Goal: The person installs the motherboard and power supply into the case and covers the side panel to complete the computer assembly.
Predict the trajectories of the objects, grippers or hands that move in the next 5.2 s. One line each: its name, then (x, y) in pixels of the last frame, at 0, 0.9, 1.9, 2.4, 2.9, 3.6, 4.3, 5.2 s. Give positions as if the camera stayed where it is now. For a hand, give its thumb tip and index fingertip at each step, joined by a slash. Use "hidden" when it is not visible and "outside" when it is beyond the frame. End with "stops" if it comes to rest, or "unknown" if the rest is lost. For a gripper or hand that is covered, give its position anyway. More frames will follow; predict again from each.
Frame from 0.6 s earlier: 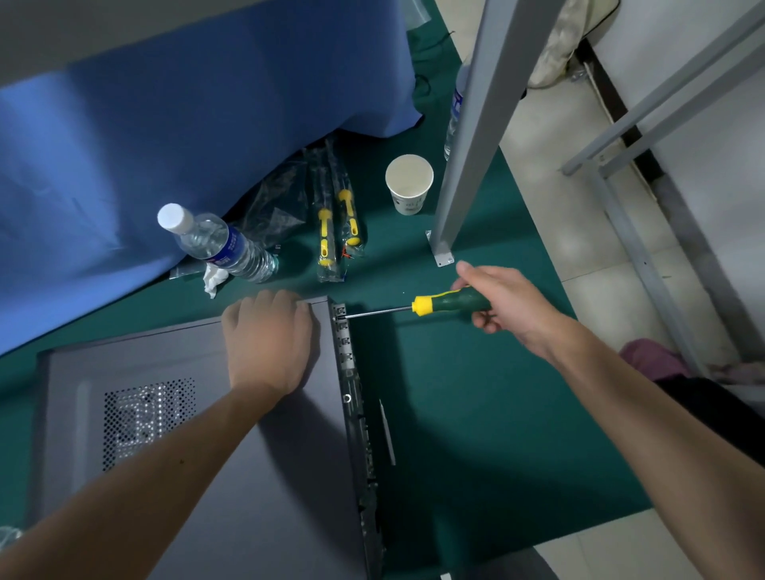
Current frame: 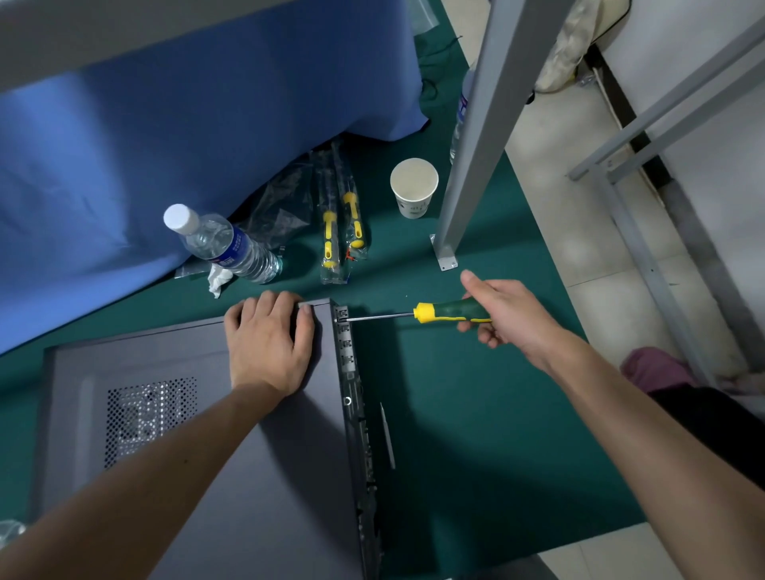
green and yellow screwdriver: (430, 313) (431, 313) (429, 314) (428, 308) (428, 308) (427, 305) (428, 301) (424, 442)
right hand: (459, 285)/(458, 301) (460, 294)/(461, 300) (460, 285)/(463, 302) (463, 282)/(464, 292) (461, 281)/(464, 298) (460, 286)/(461, 293) (454, 290)/(457, 291) (420, 468)/(434, 458)

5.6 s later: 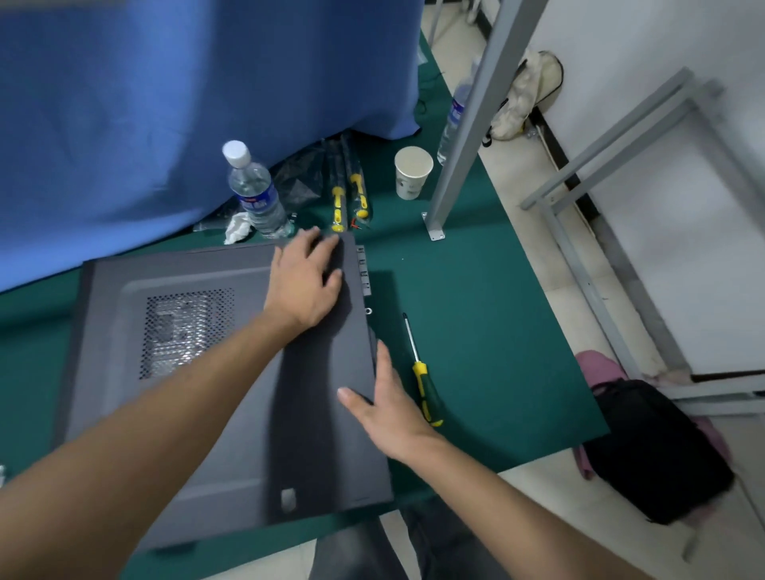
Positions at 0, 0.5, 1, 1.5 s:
dark gray computer case: (227, 373) (249, 381) (255, 381) (259, 376)
left hand: (333, 277)/(328, 243) (134, 386)/(72, 371) (143, 377)/(90, 374) (140, 403)/(73, 373)
right hand: (341, 386)/(379, 338) (343, 385)/(378, 344) (351, 377)/(381, 343) (347, 390)/(396, 346)

